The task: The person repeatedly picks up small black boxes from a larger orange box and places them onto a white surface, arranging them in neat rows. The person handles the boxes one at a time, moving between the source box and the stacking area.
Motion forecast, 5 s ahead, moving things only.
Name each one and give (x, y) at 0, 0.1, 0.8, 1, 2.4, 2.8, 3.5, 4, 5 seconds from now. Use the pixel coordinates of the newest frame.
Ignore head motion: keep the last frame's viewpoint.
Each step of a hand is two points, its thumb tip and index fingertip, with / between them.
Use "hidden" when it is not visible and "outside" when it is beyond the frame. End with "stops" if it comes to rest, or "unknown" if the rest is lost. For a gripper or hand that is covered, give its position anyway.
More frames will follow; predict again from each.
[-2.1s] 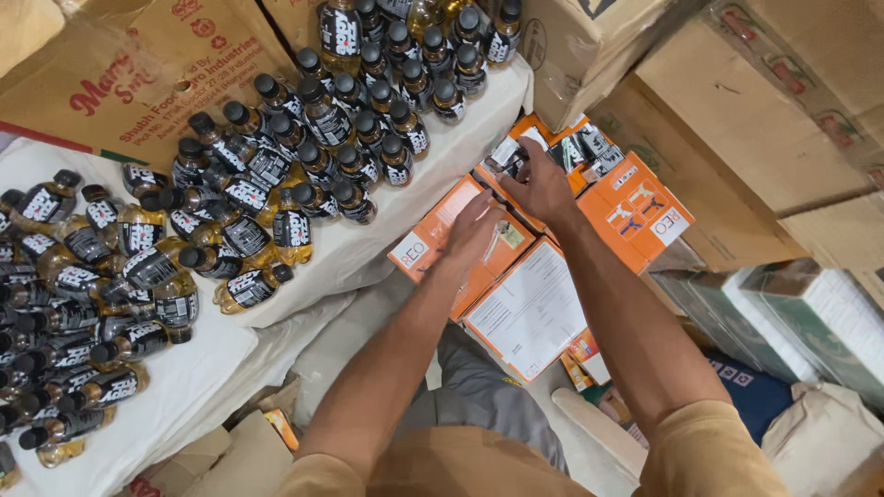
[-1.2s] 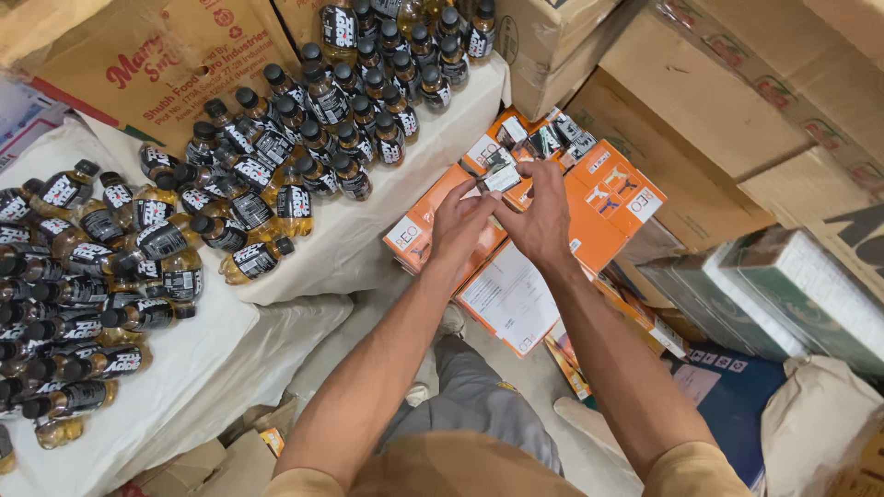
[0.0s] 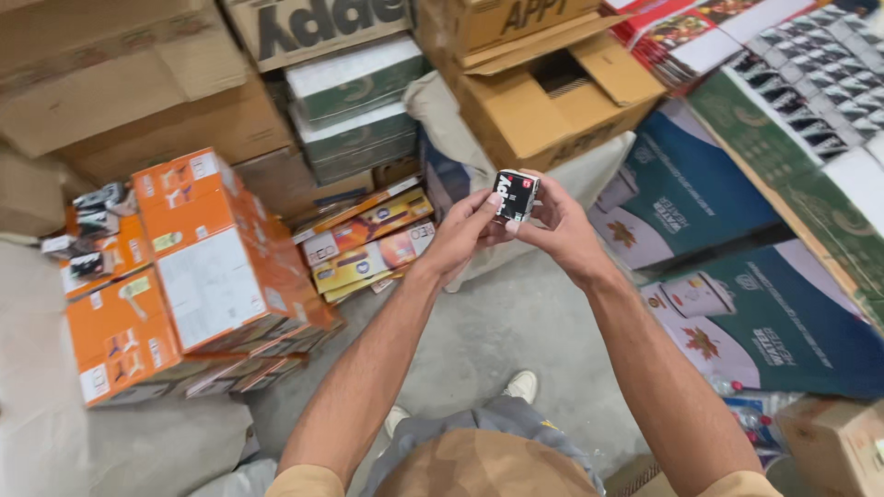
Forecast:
small black Appy carton: (514, 196) (578, 191) (876, 191) outside outside outside outside hidden hidden
left hand: (500, 194)/(512, 188) (559, 184)/(580, 184) (855, 182)/(846, 178) (857, 161)/(854, 165) outside (879, 60)/(873, 62) outside (744, 20)/(719, 1) (370, 311)/(343, 298)
right hand: (504, 228)/(521, 170) (568, 226)/(595, 163) (868, 201)/outside outside outside outside outside (753, 32)/(740, 5) (387, 239)/(354, 228)

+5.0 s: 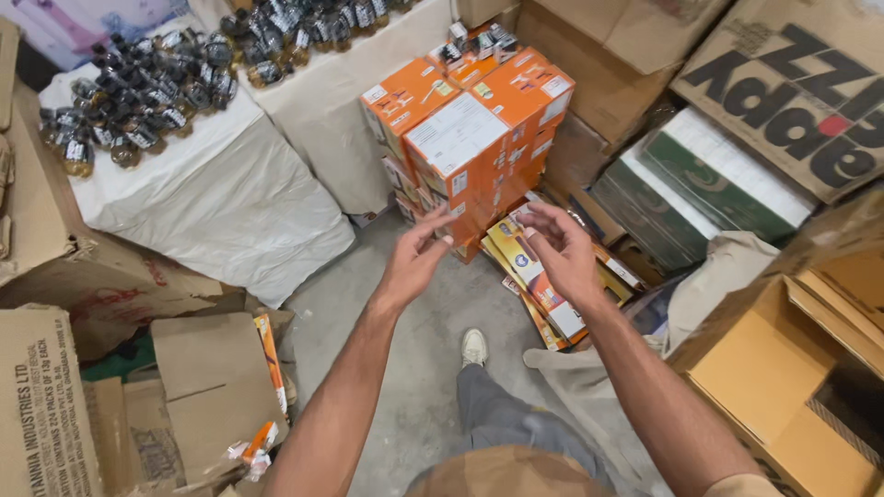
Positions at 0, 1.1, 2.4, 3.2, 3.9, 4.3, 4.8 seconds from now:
small black Appy carton: (449, 55) (449, 55) (451, 27) (470, 53) (541, 265) outside outside
left hand: (452, 239)/(458, 214) (404, 44)/(415, 35) (439, 42)/(447, 53) (460, 44)/(461, 65) (553, 234)/(543, 265) outside outside
right hand: (525, 237)/(526, 204) (454, 44)/(462, 35) (440, 20)/outside (458, 75)/(476, 39) (499, 269)/(577, 252) outside outside

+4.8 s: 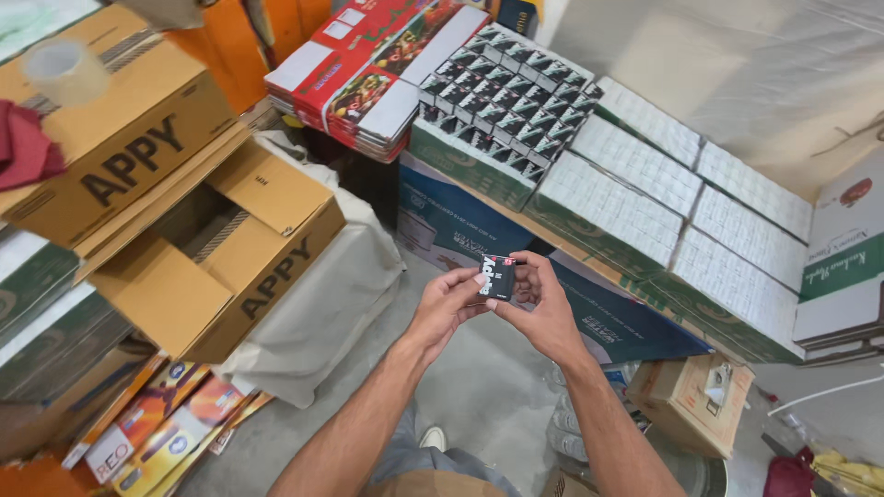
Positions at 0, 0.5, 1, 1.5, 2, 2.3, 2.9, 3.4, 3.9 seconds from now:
small black Appy carton: (497, 277) (528, 173) (558, 116) (578, 78) (575, 65) (564, 31) hidden hidden hidden
left hand: (486, 277)/(490, 274) (515, 172)/(521, 178) (548, 116)/(543, 124) (563, 67)/(561, 80) (546, 72)/(549, 80) (521, 53)/(526, 59) (347, 151)/(350, 153) (159, 457)/(113, 452) outside
right hand: (489, 306)/(513, 257) (521, 200)/(549, 163) (551, 132)/(575, 104) (572, 93)/(588, 76) (573, 76)/(590, 55) (562, 39)/(566, 17) (395, 124)/(388, 115) (192, 384)/(155, 374) outside

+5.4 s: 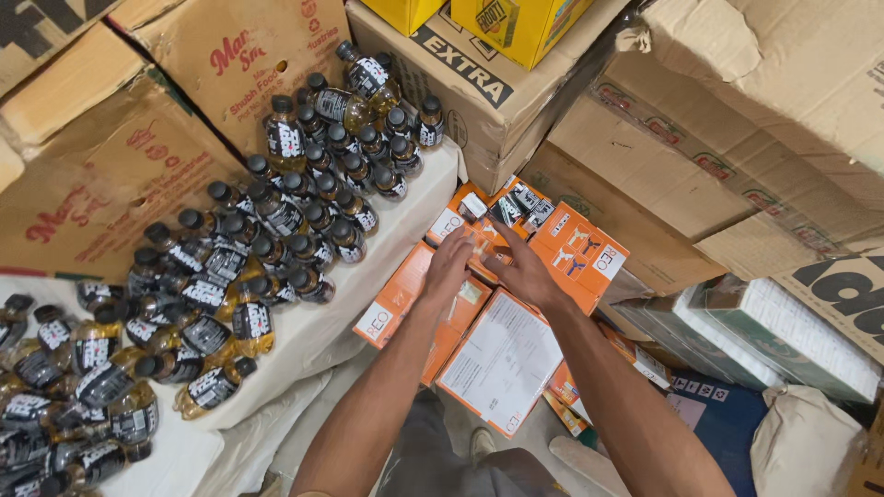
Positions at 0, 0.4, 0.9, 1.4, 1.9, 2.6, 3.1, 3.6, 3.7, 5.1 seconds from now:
small black Appy carton: (472, 207) (475, 210) (518, 253) (786, 493) outside outside outside outside outside hidden
left hand: (475, 244)/(462, 227) (463, 200)/(455, 199) (516, 256)/(517, 231) outside/(833, 479) outside outside outside outside outside outside
right hand: (481, 260)/(492, 221) (476, 221)/(480, 195) (553, 263)/(551, 256) outside/(850, 487) outside outside outside outside outside outside

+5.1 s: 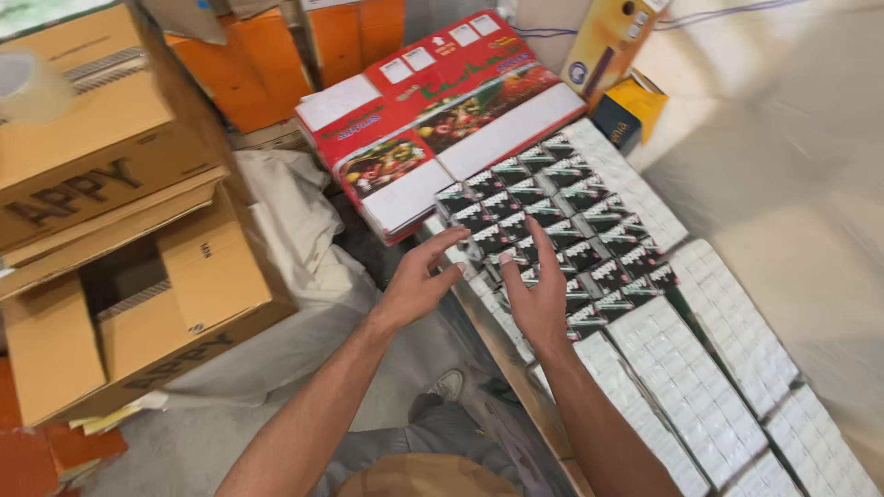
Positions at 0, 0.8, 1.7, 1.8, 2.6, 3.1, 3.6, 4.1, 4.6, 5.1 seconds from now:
left hand: (461, 266)/(469, 233) outside outside outside outside outside outside outside outside outside
right hand: (507, 254)/(531, 217) outside outside outside outside outside outside outside outside outside

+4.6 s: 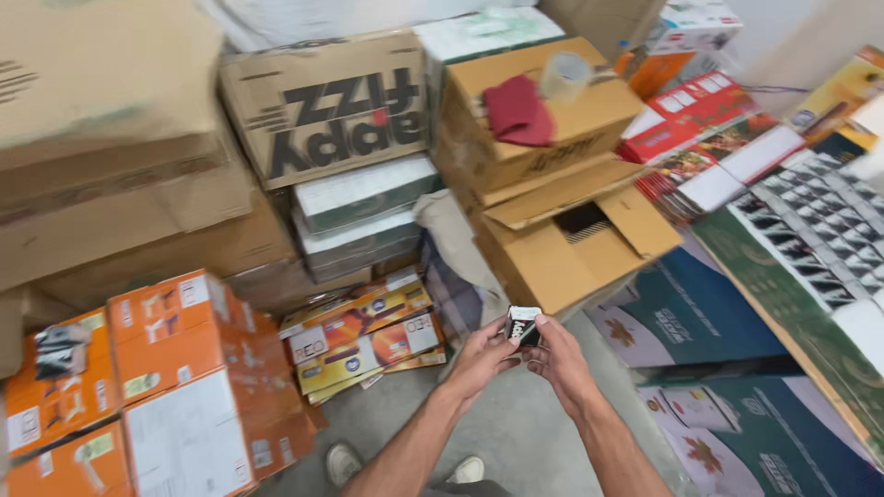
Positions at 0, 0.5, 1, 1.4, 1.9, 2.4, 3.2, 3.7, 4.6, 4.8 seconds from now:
small black Appy carton: (524, 326) (763, 374) outside outside outside outside outside hidden hidden hidden
left hand: (520, 338)/(520, 312) (760, 382)/(755, 373) outside/(880, 337) outside outside outside outside (839, 212)/(817, 184) outside/(403, 480) outside
right hand: (538, 319)/(523, 319) (772, 400)/(796, 364) (874, 360)/outside outside outside outside outside (848, 209)/(866, 175) (522, 414)/(481, 370) (415, 422)/(371, 385)

